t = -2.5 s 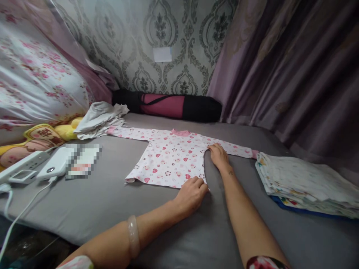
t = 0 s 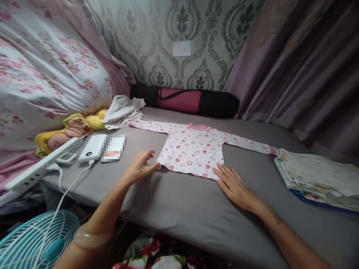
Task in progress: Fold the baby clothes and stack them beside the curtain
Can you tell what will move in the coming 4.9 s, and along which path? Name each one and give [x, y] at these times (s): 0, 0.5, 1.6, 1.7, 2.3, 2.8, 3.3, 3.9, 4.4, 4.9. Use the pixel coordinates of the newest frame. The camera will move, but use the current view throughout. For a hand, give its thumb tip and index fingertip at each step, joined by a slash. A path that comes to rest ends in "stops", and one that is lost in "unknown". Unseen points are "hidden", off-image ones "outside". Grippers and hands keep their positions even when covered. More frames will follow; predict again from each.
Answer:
left hand: [161, 163]/[158, 155] [158, 160]/[159, 161] [157, 160]/[157, 164] [157, 161]/[159, 163] [153, 164]/[157, 165] [150, 163]/[154, 165] [145, 160]/[149, 158] [181, 169]/[180, 157] unknown
right hand: [218, 181]/[211, 169] [218, 182]/[212, 169] [173, 156]/[173, 148] [166, 154]/[169, 145] [164, 140]/[169, 132] [165, 143]/[172, 136] [146, 170]/[151, 158] [197, 164]/[197, 154] [216, 156]/[210, 156] [204, 138]/[207, 135]

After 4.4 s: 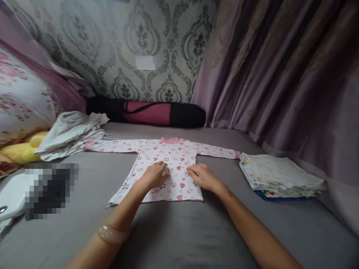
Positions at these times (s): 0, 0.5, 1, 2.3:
right hand: [189, 171]/[184, 172] [177, 152]/[180, 147] [171, 145]/[174, 140] [155, 146]/[159, 141]

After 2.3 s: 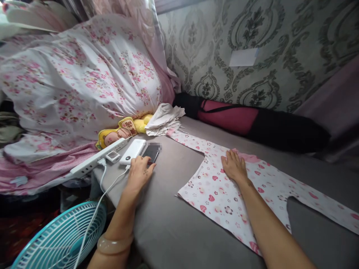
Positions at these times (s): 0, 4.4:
left hand: [154, 164]/[152, 161] [239, 161]/[237, 158]
right hand: [223, 157]/[227, 152] [338, 170]/[355, 173]

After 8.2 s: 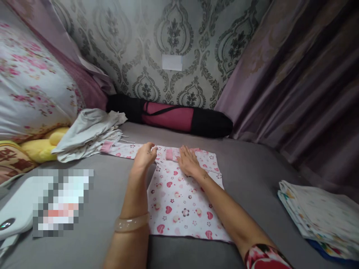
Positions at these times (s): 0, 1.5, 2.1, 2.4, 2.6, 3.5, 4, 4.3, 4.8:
left hand: [155, 148]/[155, 146] [157, 152]/[158, 153] [162, 154]/[160, 154] [163, 154]/[162, 155] [166, 154]/[165, 156] [113, 150]/[107, 148] [114, 149]/[106, 147] unknown
right hand: [179, 157]/[181, 149] [168, 154]/[173, 148] [176, 153]/[181, 147] [187, 153]/[193, 149] [191, 151]/[196, 147] [206, 155]/[212, 152] [201, 152]/[204, 146] [167, 155]/[165, 151] [155, 159]/[162, 148]

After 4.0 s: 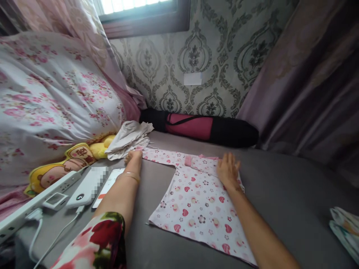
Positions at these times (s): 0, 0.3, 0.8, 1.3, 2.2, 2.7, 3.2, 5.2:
right hand: [219, 161]/[223, 155] [185, 162]/[183, 158] [174, 164]/[181, 154] [207, 155]/[200, 156] [227, 169]/[227, 165] [237, 173]/[237, 165] [209, 174]/[207, 166] [197, 161]/[199, 155]

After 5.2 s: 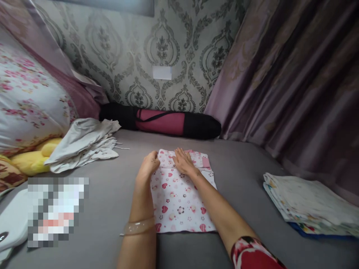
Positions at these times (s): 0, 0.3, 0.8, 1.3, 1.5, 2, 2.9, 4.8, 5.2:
white baby shirt with pink hearts: [181, 189] [183, 189] [182, 190] [180, 187] [179, 188] [183, 189] [184, 193] [182, 173] [181, 168]
right hand: [173, 156]/[174, 150] [190, 160]/[194, 153] [195, 163]/[197, 157] [198, 169]/[200, 159] [200, 179]/[200, 167] [192, 214]/[186, 195] [224, 226]/[217, 206] [219, 172]/[215, 174] [211, 160]/[209, 159]

